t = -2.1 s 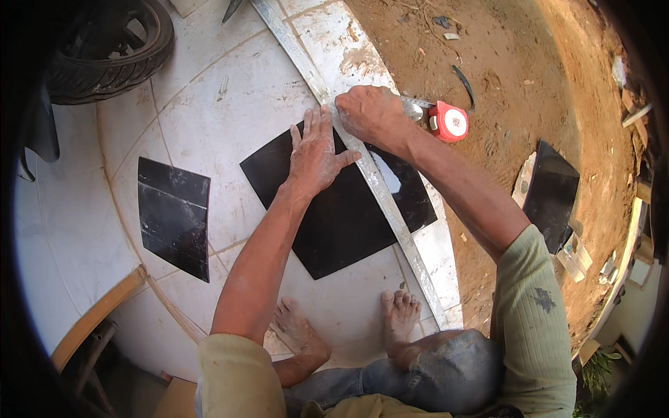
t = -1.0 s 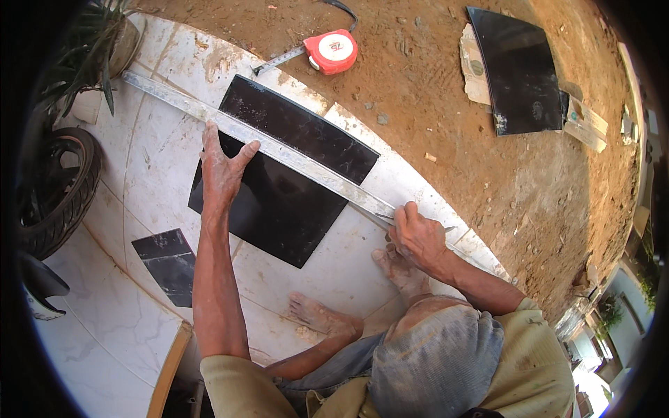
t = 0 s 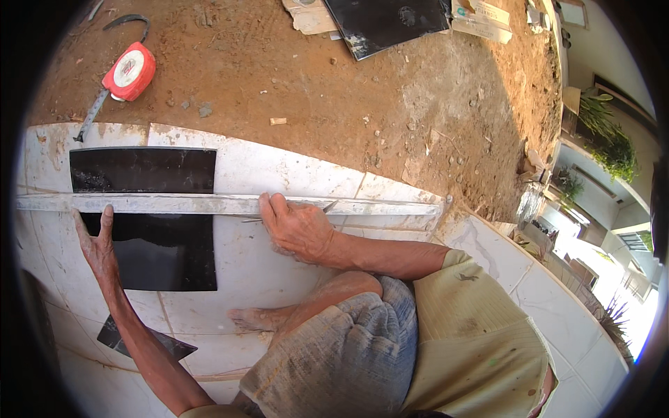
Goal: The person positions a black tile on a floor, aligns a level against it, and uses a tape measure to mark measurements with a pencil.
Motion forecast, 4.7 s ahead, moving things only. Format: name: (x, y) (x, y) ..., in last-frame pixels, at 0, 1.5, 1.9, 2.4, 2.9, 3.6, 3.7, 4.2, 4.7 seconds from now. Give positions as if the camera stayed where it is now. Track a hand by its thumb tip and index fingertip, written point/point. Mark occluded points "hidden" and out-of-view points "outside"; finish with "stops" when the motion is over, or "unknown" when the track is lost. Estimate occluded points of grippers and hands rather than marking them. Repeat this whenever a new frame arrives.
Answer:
long metal straightedge level: (172, 204) (153, 195) (154, 195) (156, 197) (156, 200) stops
red and white tape measure: (129, 71) (129, 71) (130, 72) (137, 72) (239, 106) (237, 116) (234, 115) (229, 118) (231, 120)
thin metal marking scriber: (326, 207) (305, 170) (138, 54) (139, 70) (244, 100) (237, 113) (235, 114) (229, 116) (229, 117)
left hand: (106, 208)/(77, 208) (120, 202)/(80, 205) (122, 200)/(81, 202) (121, 203)/(81, 205) (118, 205)/(79, 207) (118, 207)/(81, 208) (118, 204)/(80, 206) (117, 205)/(81, 206) (117, 211)/(80, 211)
right hand: (281, 220)/(277, 205) (303, 188)/(304, 159) (157, 70)/(132, 32) (162, 84)/(126, 54) (271, 110)/(215, 87) (269, 113)/(220, 106) (266, 113)/(219, 106) (254, 114)/(223, 107) (266, 114)/(218, 108)

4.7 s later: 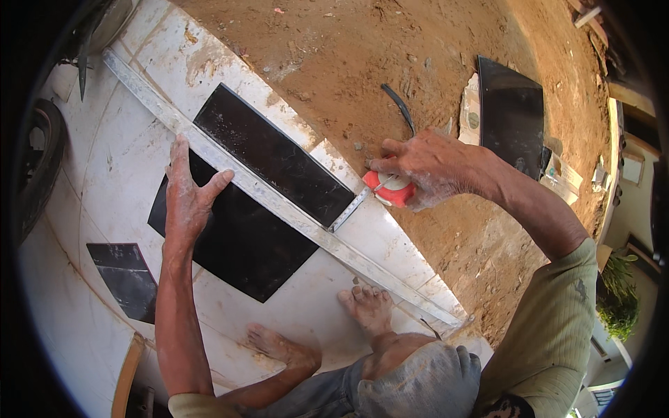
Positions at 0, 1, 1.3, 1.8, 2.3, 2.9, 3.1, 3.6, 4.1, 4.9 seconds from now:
right hand: (415, 198)/(382, 167) (417, 200)/(387, 170) (415, 197)/(387, 170) (418, 200)/(382, 167) (411, 195)/(386, 168) (412, 200)/(389, 169) (410, 198)/(389, 169) (411, 199)/(385, 169) (407, 200)/(386, 171) (402, 196)/(396, 172)

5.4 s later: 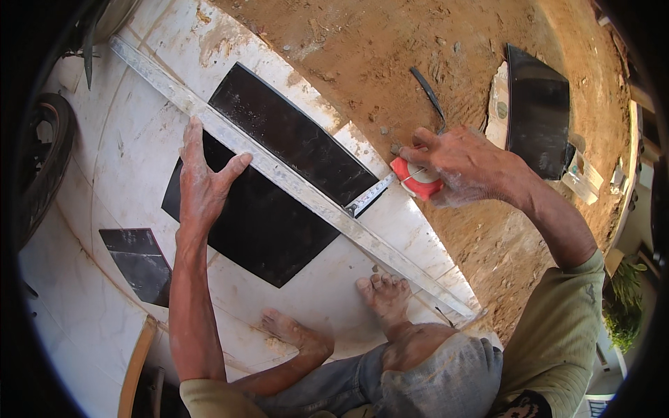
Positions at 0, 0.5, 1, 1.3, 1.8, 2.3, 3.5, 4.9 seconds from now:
red and white tape measure: (417, 176) (414, 177) (424, 172) (443, 135) (368, 78) (290, 55) (283, 52) (279, 54)
thin metal marking scriber: (413, 175) (410, 176) (422, 165) (449, 125) (373, 67) (291, 47) (280, 48) (276, 50)
right hand: (429, 186)/(418, 159) (428, 185)/(418, 159) (437, 187)/(421, 153) (451, 162)/(433, 111) (384, 110)/(364, 52) (311, 74)/(280, 30) (307, 75)/(267, 29) (305, 78)/(267, 30)

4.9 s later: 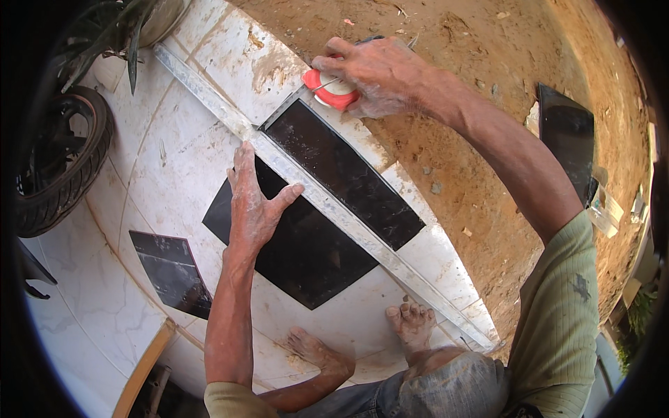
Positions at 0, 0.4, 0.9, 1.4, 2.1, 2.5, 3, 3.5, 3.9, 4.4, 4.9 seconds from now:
red and white tape measure: (331, 88) (331, 88) (334, 86) (336, 87) (336, 88) (334, 88) (334, 82) (351, 80) (349, 88) (333, 82) (334, 81)
thin metal marking scriber: (328, 84) (328, 83) (332, 82) (336, 84) (333, 85) (330, 85) (331, 78) (350, 75) (348, 83) (330, 78) (332, 77)
right hand: (355, 114)/(320, 63) (357, 112)/(320, 63) (355, 112)/(321, 61) (355, 110)/(326, 63) (358, 116)/(323, 64) (355, 105)/(329, 65) (357, 108)/(323, 58) (366, 98)/(349, 56) (367, 109)/(340, 60) (357, 105)/(321, 56) (362, 101)/(323, 57)

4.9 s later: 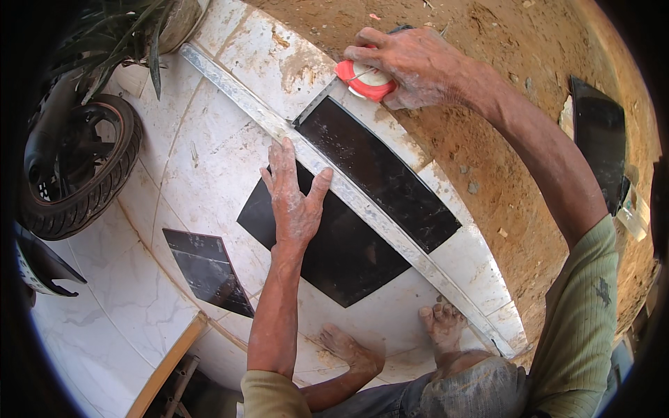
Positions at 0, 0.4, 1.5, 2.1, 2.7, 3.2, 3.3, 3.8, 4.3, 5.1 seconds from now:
red and white tape measure: (365, 78) (365, 79) (360, 80) (361, 81) (360, 81) (370, 76) (395, 83) (500, 213) (485, 211) (479, 207)
thin metal marking scriber: (363, 74) (361, 75) (356, 77) (357, 78) (356, 77) (368, 70) (395, 75) (505, 218) (487, 214) (479, 209)
right hand: (395, 98)/(352, 54) (396, 95)/(348, 54) (389, 96)/(347, 57) (393, 94)/(346, 56) (392, 95)/(345, 54) (394, 92)/(373, 50) (428, 106)/(402, 59) (506, 232)/(503, 192) (492, 228)/(484, 193) (489, 217)/(480, 188)

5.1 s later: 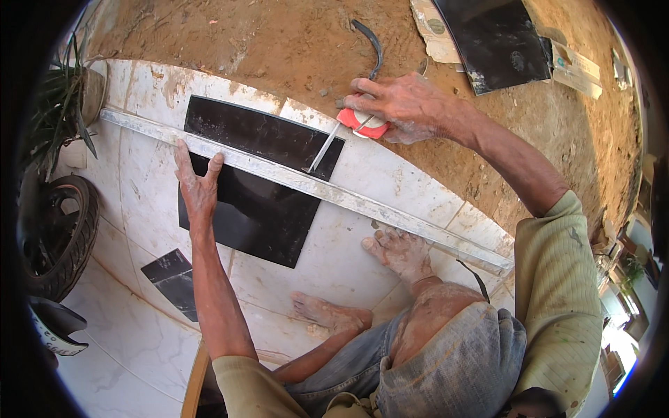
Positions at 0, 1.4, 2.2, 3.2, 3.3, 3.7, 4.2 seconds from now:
red and white tape measure: (364, 120) (365, 120) (363, 123) (365, 121) (373, 118) (386, 79) (367, 79)
thin metal marking scriber: (365, 122) (368, 123) (363, 125) (368, 125) (377, 121) (395, 79) (374, 65)
right hand: (384, 127)/(352, 102) (388, 129)/(352, 101) (385, 135)/(349, 104) (383, 132)/(350, 103) (388, 134)/(356, 102) (398, 104)/(380, 55) (363, 76)/(363, 36)

